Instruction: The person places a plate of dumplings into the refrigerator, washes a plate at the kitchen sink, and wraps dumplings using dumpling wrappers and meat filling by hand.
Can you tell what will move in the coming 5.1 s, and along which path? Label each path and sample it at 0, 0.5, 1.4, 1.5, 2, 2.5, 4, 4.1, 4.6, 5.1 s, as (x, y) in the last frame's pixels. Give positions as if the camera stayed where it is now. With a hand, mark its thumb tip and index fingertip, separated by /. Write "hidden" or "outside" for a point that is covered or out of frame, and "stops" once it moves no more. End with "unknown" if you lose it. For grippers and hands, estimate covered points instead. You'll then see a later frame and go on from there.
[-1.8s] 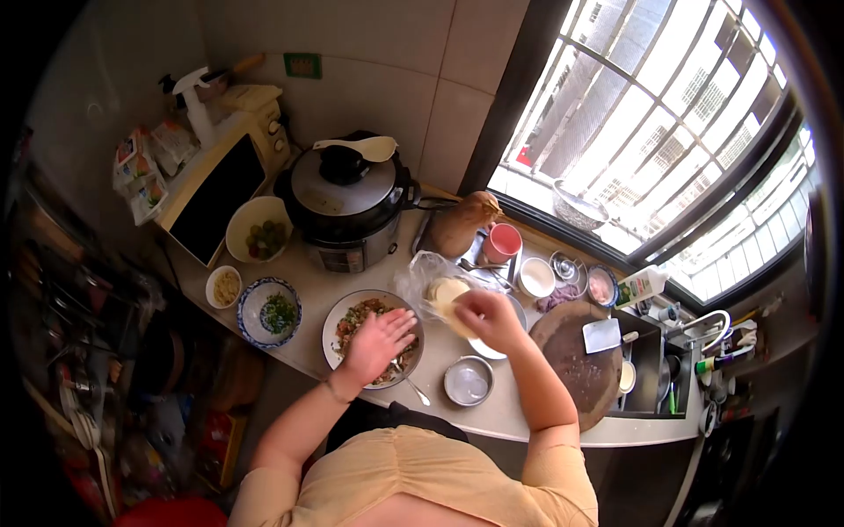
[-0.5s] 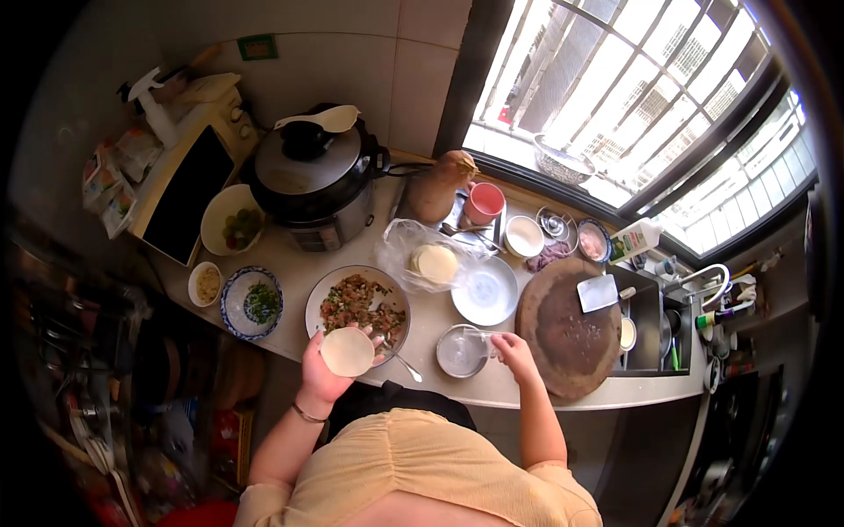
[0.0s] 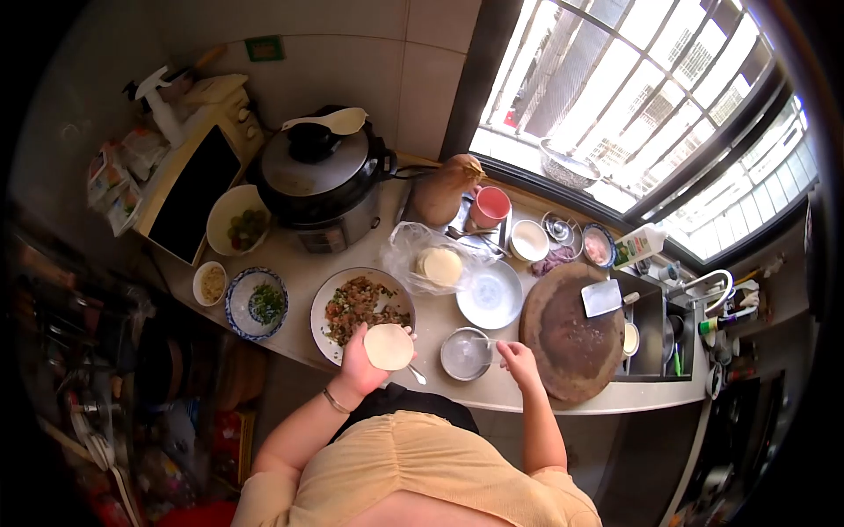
round dumpling wrapper: (389, 347) (405, 341) (400, 341) (399, 342) (398, 344) (396, 339) (297, 361) (300, 361) stops
metal spoon: (414, 370) (414, 370) (414, 370) (414, 370) (414, 370) (414, 370) (373, 330) (377, 324) (390, 324) (376, 331)
clear plastic spoon: (480, 343) (446, 328) (410, 329) (406, 330) (398, 330) (462, 330) (457, 351) stops
left hand: (366, 322)/(402, 324) (380, 317)/(416, 317) (376, 320)/(409, 312) (377, 322)/(406, 313) (379, 327)/(407, 317) (368, 320)/(398, 310) (266, 351)/(294, 334) (269, 352)/(296, 335) stops
right hand: (500, 342)/(500, 348) (468, 330)/(463, 330) (401, 344)/(428, 322) (394, 348)/(422, 324) (388, 353)/(413, 329) (476, 331)/(478, 325) (405, 334)/(405, 333) (411, 326)/(410, 329) (434, 311)/(429, 316) (402, 334)/(402, 334)

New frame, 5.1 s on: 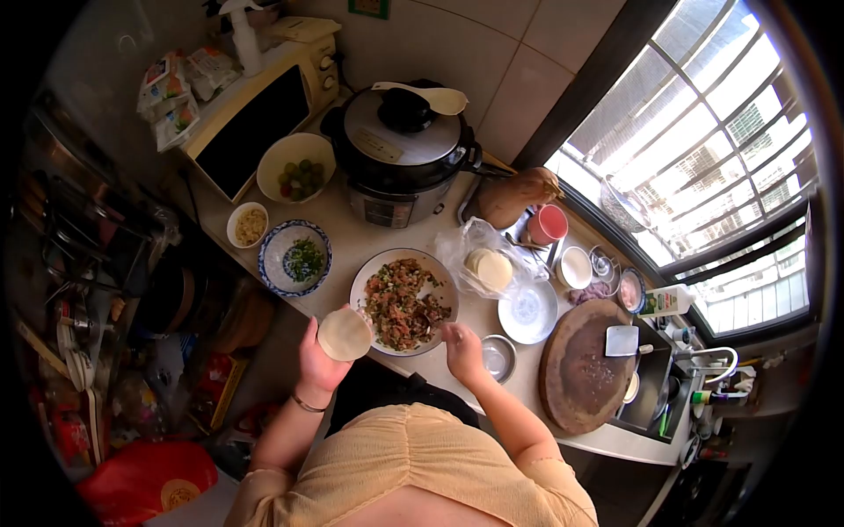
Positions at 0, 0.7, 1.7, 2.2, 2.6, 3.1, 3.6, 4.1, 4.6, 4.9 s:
round dumpling wrapper: (344, 335) (349, 331) (408, 304) (408, 311) (403, 311) (396, 314) (393, 318) (391, 318) (373, 314) (370, 313)
metal spoon: (437, 323) (457, 312) (428, 334) (446, 325) (424, 344) (457, 331) (436, 353) (434, 363) (455, 327) (433, 346)
left hand: (314, 316)/(349, 305) (320, 313)/(354, 302) (373, 281)/(412, 273) (376, 285)/(416, 280) (372, 285)/(414, 283) (372, 287)/(404, 285) (371, 291)/(406, 288) (373, 293)/(406, 288) (361, 297)/(384, 286) (349, 292)/(378, 285)
right hand: (446, 328)/(445, 328) (481, 309)/(476, 311) (441, 374)/(442, 366) (478, 352)/(475, 345) (445, 381)/(444, 374) (493, 343)/(488, 339) (459, 374)/(456, 366) (459, 386)/(454, 377) (479, 343)/(476, 337) (444, 360)/(437, 352)

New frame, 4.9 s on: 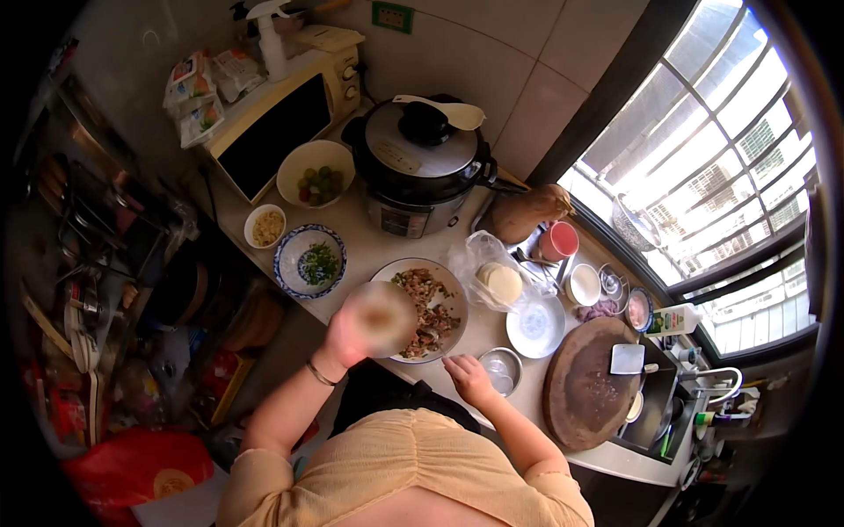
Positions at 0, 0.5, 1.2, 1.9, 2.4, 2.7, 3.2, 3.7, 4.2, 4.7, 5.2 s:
round dumpling wrapper: (381, 318) (401, 330) (417, 352) (424, 357) (427, 349) (431, 353) (430, 353) (437, 349) (443, 346) (444, 335) (449, 331)
metal spoon: (440, 353) (451, 370) (451, 370) (451, 370) (451, 370) (451, 370) (451, 370) (451, 370) (451, 370) hidden hidden
left hand: (363, 296)/(391, 291) (378, 295)/(421, 302) (413, 307)/(450, 332) (434, 387)/(435, 364) (434, 361)/(431, 344) (437, 361)/(434, 340) (436, 353)/(437, 342) (429, 351)/(433, 340) (430, 355)/(437, 344) (435, 348)/(439, 336) (440, 343)/(450, 329)
right hand: (451, 369)/(445, 360) (468, 363)/(469, 345) (446, 373)/(446, 365) (436, 358)/(445, 354) (439, 348)/(446, 347) (442, 347)/(449, 346) (442, 349)/(449, 350) (461, 347)/(461, 341) (453, 344)/(447, 343) (440, 350)/(444, 337) (450, 344)/(450, 336)

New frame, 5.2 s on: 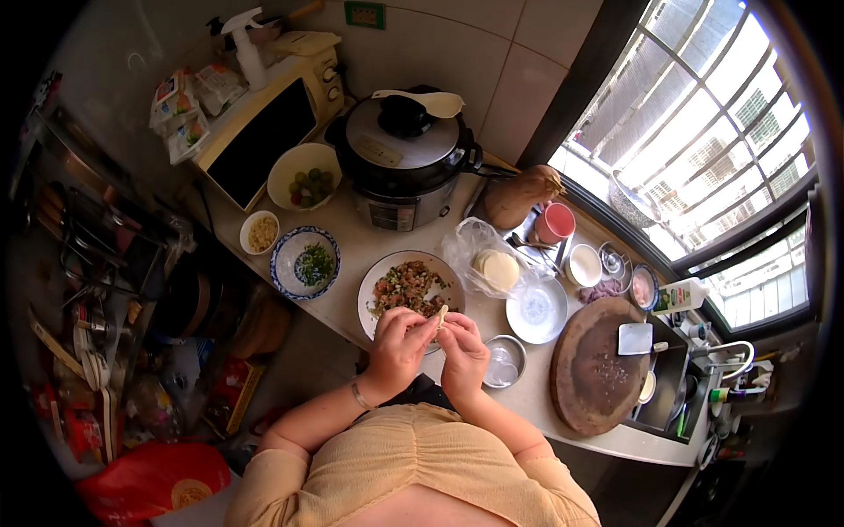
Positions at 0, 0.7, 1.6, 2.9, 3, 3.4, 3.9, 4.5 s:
round dumpling wrapper: (439, 320) (438, 319) (443, 325) (447, 339) (446, 341) (435, 342) (431, 340) (440, 340)
left hand: (430, 334)/(438, 319) (435, 333)/(433, 325) (438, 337)/(437, 334) (441, 339)/(443, 329) (439, 340)/(444, 328) (438, 335)/(445, 318) (417, 349)/(409, 340) (416, 340)/(417, 337)
right hand: (441, 334)/(441, 326) (442, 336)/(440, 327) (444, 340)/(444, 334) (432, 349)/(427, 334) (430, 352)/(427, 344) (431, 347)/(427, 341) (447, 327)/(437, 330) (459, 333)/(453, 325)

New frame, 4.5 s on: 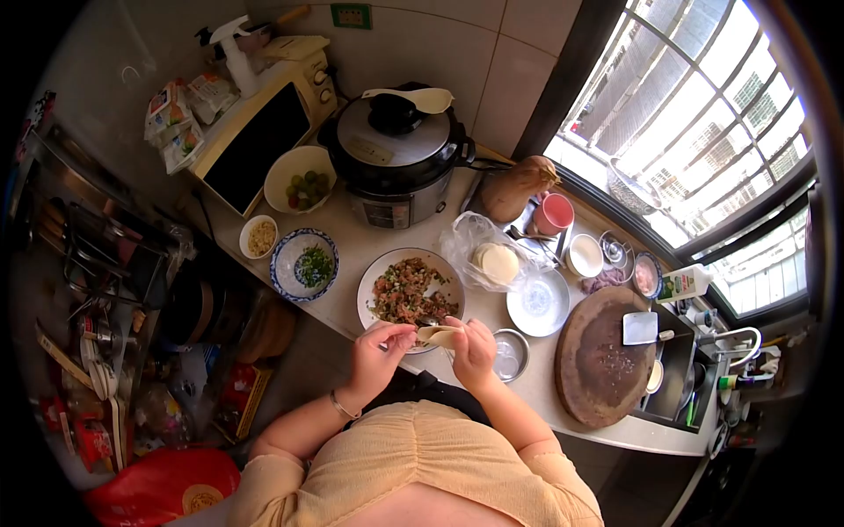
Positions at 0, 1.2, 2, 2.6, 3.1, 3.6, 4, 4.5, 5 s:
left hand: (413, 336)/(413, 333) (444, 355)/(444, 339) (439, 339)/(437, 335) (439, 340)/(438, 331) (435, 339)/(433, 336) (434, 340)/(430, 338) (445, 357)/(438, 304) (446, 361)/(458, 318) (436, 334)/(450, 315)
right hand: (455, 329)/(449, 320) (450, 338)/(451, 324) (450, 338)/(452, 327) (447, 337)/(449, 330) (442, 344)/(444, 335) (443, 341)/(449, 326) (443, 343)/(447, 336) (444, 351)/(443, 342) (471, 333)/(469, 326)

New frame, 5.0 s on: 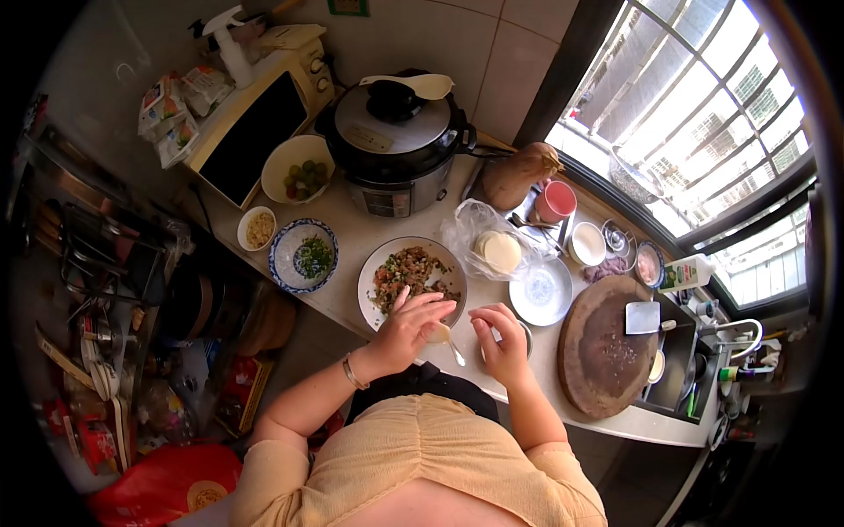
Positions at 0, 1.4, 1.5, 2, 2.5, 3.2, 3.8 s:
left hand: (440, 326)/(453, 306) (443, 337)/(439, 334) (444, 335)/(440, 334) (410, 301)/(458, 312) (423, 319)/(453, 316) (421, 316)/(454, 322) (418, 312)/(454, 319)
right hand: (475, 324)/(472, 316) (436, 349)/(456, 343) (435, 350)/(454, 343) (438, 352)/(458, 346) (442, 349)/(443, 335) (437, 364)/(428, 353) (432, 365)/(428, 359)

